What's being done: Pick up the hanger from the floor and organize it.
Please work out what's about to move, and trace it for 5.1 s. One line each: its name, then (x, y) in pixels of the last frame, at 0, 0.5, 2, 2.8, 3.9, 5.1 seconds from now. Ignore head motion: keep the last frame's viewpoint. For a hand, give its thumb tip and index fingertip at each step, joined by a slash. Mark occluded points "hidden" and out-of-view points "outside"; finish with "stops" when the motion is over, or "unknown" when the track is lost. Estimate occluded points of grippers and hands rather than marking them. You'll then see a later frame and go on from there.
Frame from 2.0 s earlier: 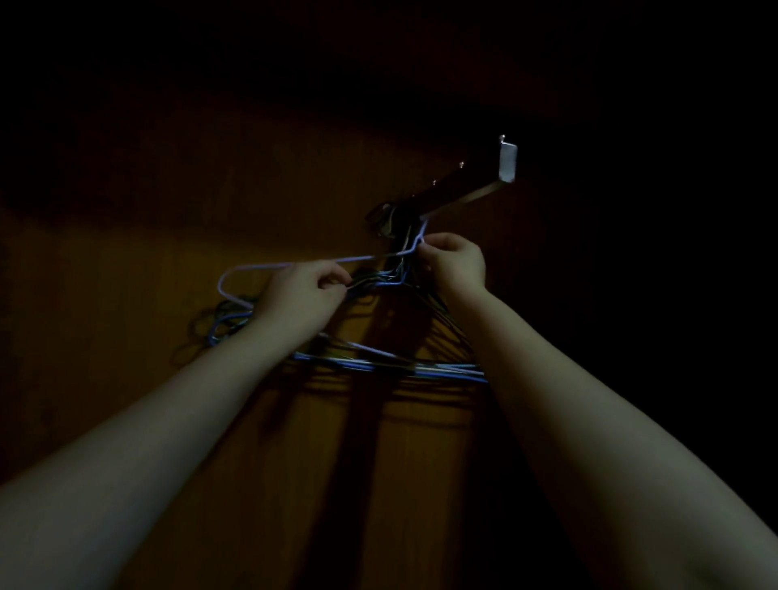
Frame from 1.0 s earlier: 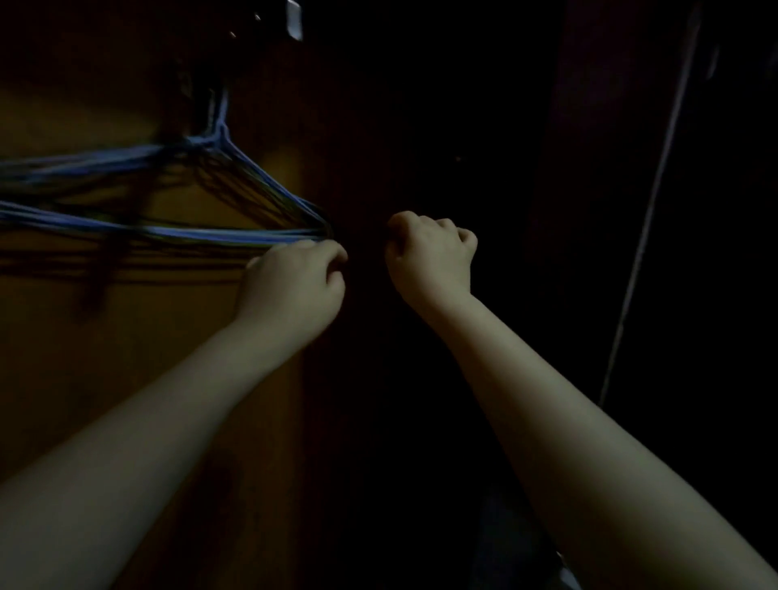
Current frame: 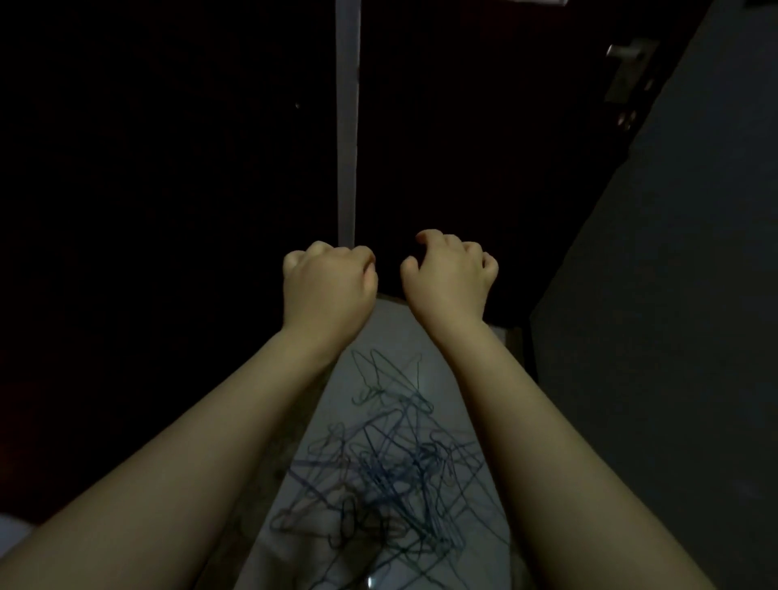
beige hanger: hidden hidden (331, 474) (335, 483) (344, 488) (360, 469)
blue hanger: hidden (394, 444) (394, 444) (393, 471) stops
left hand: (367, 256)/(363, 260) (364, 411)/(361, 401) (360, 490)/(353, 463) (357, 490)/(358, 482) (360, 497)/(363, 493) (367, 464)/(372, 470)
right hand: (413, 251)/(422, 227) (400, 412)/(409, 396) (383, 481)/(393, 475) (398, 487)/(397, 485) (407, 484)/(407, 490) (395, 489)/(397, 483)

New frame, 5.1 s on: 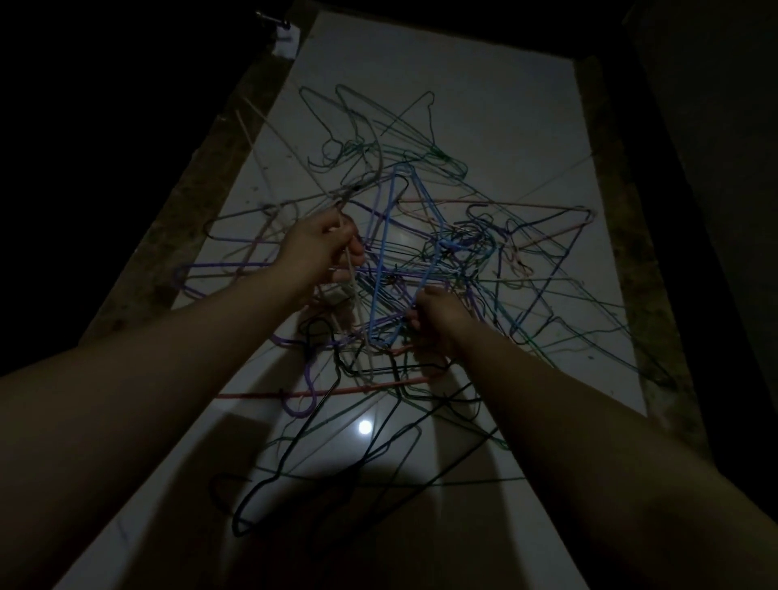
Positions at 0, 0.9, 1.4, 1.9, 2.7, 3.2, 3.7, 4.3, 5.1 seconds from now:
beige hanger: (328, 237) (344, 253) (346, 253) (337, 258) (339, 262) (342, 255) (346, 254) (345, 251) (349, 281)
blue hanger: (401, 255) (387, 283) (375, 265) (365, 281) (391, 265) (425, 256) (470, 224) (379, 249) (362, 268)
left hand: (346, 225)/(359, 235) (357, 241)/(369, 253) (356, 242)/(368, 253) (345, 240)/(358, 250) (348, 231)/(361, 239) (348, 226)/(362, 238) (353, 224)/(367, 234) (348, 219)/(362, 222) (355, 244)/(361, 232)
right hand: (416, 295)/(416, 289) (406, 306)/(403, 318) (396, 298)/(388, 299) (377, 311)/(377, 314) (398, 287)/(397, 289) (433, 276)/(427, 276) (466, 228)/(455, 236) (377, 292)/(385, 306) (389, 310)/(384, 320)

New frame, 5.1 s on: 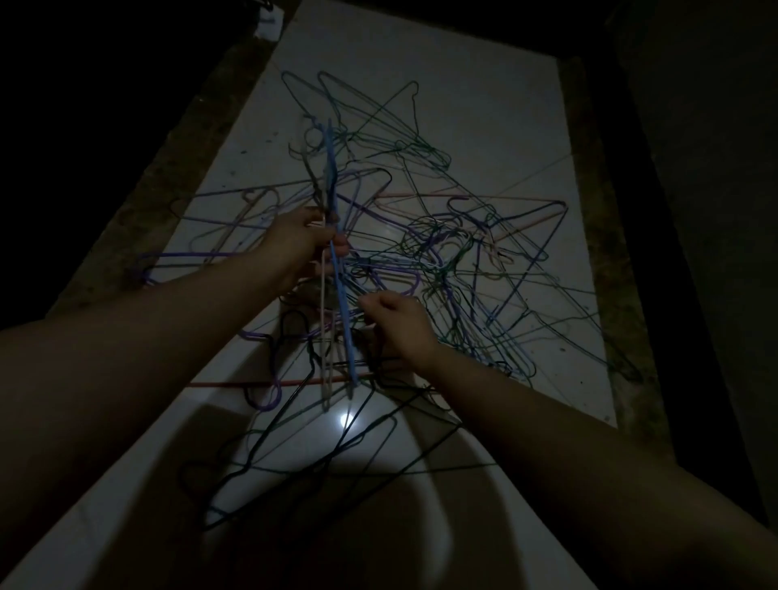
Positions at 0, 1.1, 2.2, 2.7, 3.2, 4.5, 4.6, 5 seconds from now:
beige hanger: (325, 268) (316, 267) (294, 258) (299, 260) (304, 261) (304, 269) (298, 269) (285, 265)
blue hanger: (338, 255) (328, 256) (308, 238) (313, 239) (316, 244) (316, 254) (310, 254) (298, 250)
thin dark wire hanger: hidden (453, 250) (479, 217) (492, 196) (465, 254) (421, 248) (413, 247) (386, 249)
left hand: (331, 230)/(337, 218) (324, 231)/(335, 220) (306, 217)/(318, 204) (311, 223)/(323, 210) (313, 230)/(322, 214) (313, 241)/(331, 230) (306, 240)/(323, 229) (292, 237)/(303, 223)
right hand: (364, 298)/(359, 308) (457, 271)/(456, 269) (502, 215)/(492, 206) (524, 209)/(514, 192) (494, 238)/(495, 175) (407, 234)/(435, 211) (392, 240)/(426, 218) (362, 250)/(360, 238)

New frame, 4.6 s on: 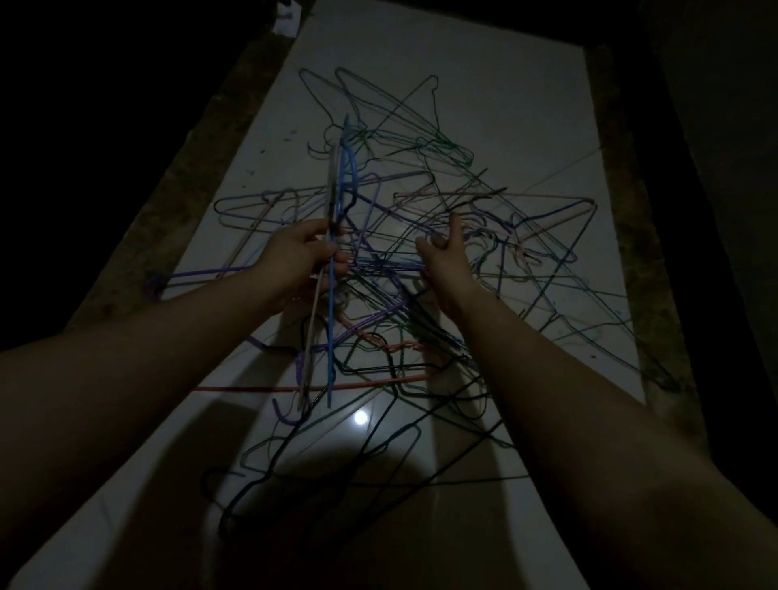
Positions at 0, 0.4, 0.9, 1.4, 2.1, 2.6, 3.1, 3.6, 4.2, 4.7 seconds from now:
beige hanger: (321, 274) (307, 269) (308, 271) (336, 256) (317, 265) (329, 264) (335, 194) (338, 194) (350, 215) (342, 192)
blue hanger: (333, 258) (320, 253) (322, 255) (349, 236) (336, 241) (347, 240) (348, 169) (347, 178) (360, 199) (356, 176)
thin dark wire hanger: (438, 249) (409, 251) (427, 161) (453, 132) (492, 215) (496, 180) (472, 128) (378, 182) (371, 205) (367, 179)
left hand: (329, 244)/(347, 232) (314, 240)/(325, 225) (316, 240)/(327, 228) (344, 220)/(356, 204) (329, 226)/(346, 211) (342, 225)/(360, 212) (339, 142)/(356, 120) (337, 140)/(345, 119) (365, 171)/(368, 145) (347, 154)/(355, 125)
right hand: (416, 241)/(451, 218) (384, 252)/(382, 240) (441, 217)/(427, 216) (473, 165)/(457, 164) (479, 257)/(476, 258) (496, 216)/(483, 215) (467, 118)/(449, 122) (373, 187)/(358, 204) (381, 212)/(363, 227) (412, 257)/(431, 248)

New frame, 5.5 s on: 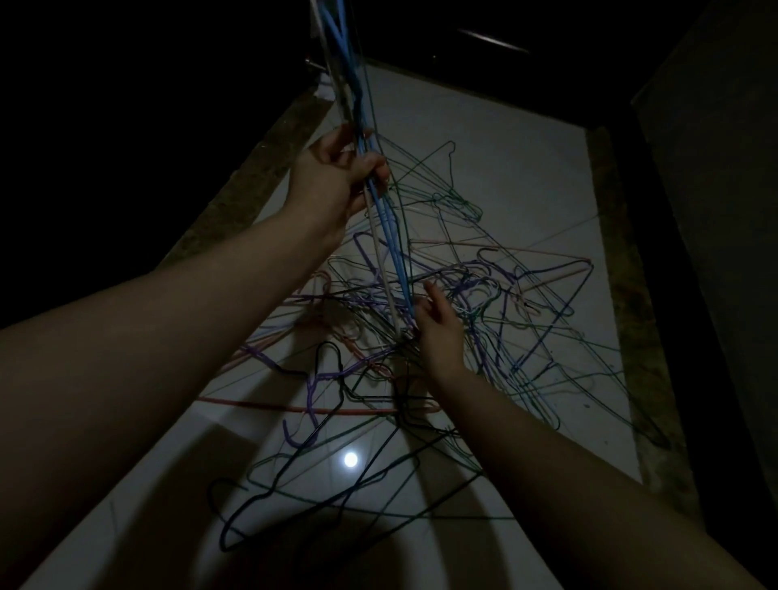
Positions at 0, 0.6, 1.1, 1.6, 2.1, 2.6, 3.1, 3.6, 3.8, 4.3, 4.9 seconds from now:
beige hanger: (367, 195) (366, 178) (347, 176) (342, 179) (341, 186) (340, 210) (342, 235) (356, 238) (354, 238) (364, 264) (345, 270)
blue hanger: (377, 189) (378, 166) (361, 171) (355, 172) (354, 182) (352, 206) (364, 235) (382, 232) (380, 231) (383, 253) (365, 252)
thin dark wire hanger: (387, 189) (390, 170) (371, 171) (371, 176) (369, 185) (366, 210) (373, 235) (391, 232) (389, 232) (388, 259) (371, 258)
pale lilac hanger with dark hook: (407, 335) (394, 341) (418, 336) (425, 338) (426, 336) (424, 343) (429, 343) (444, 352) (445, 349) (488, 341) (458, 338)
left hand: (368, 159)/(370, 133) (363, 130)/(360, 105) (337, 139)/(336, 116) (327, 131)/(326, 108) (327, 142)/(328, 121) (327, 165)/(331, 152) (334, 193)/(340, 182) (344, 196)/(349, 182) (343, 203)/(348, 187) (365, 224)/(376, 210) (356, 224)/(369, 210)
right hand: (422, 302)/(427, 282) (403, 297)/(405, 291) (422, 301)/(421, 290) (418, 309)/(419, 295) (427, 327)/(425, 323) (433, 335)/(434, 331) (445, 344)/(449, 337) (469, 353)/(462, 343) (470, 356)/(462, 346) (494, 320)/(487, 311) (477, 296)/(468, 287)

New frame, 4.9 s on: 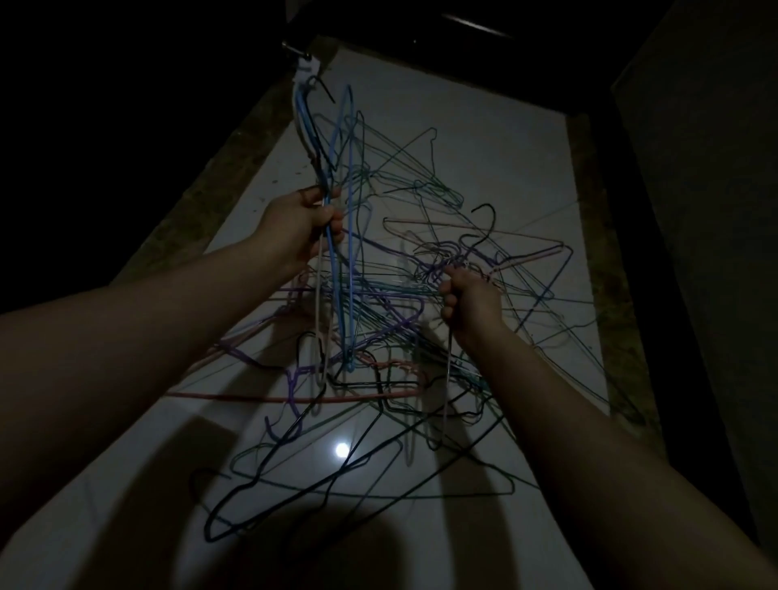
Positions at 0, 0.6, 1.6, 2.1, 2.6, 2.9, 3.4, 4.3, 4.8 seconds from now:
beige hanger: (321, 255) (340, 265) (395, 316) (403, 318) (396, 313) (384, 293) (369, 286) (356, 294) (350, 303)
blue hanger: (340, 237) (354, 252) (412, 313) (423, 306) (417, 302) (402, 280) (390, 273) (378, 282) (373, 290)
thin dark wire hanger: (346, 243) (360, 252) (418, 314) (428, 311) (423, 306) (408, 287) (397, 279) (386, 287) (381, 295)
pale lilac hanger with dark hook: (438, 322) (430, 288) (421, 320) (432, 316) (425, 312) (412, 293) (400, 285) (390, 295) (384, 303)
thin dark green wire hanger: hidden hidden (516, 325) (517, 331) (522, 317) (522, 291) (519, 285) (515, 306) (497, 324)
left hand: (330, 209)/(343, 194) (349, 233)/(360, 220) (420, 298)/(436, 285) (426, 295)/(442, 280) (418, 289)/(435, 278) (402, 273)/(419, 259) (393, 260)/(405, 249) (380, 269)/(394, 257) (375, 281)/(381, 257)
right hand: (455, 280)/(446, 272) (435, 253)/(431, 247) (493, 314)/(486, 310) (509, 346)/(518, 335) (518, 329)/(515, 322) (531, 310)/(524, 309) (529, 300)/(523, 300) (527, 316)/(536, 308) (494, 356)/(489, 359)

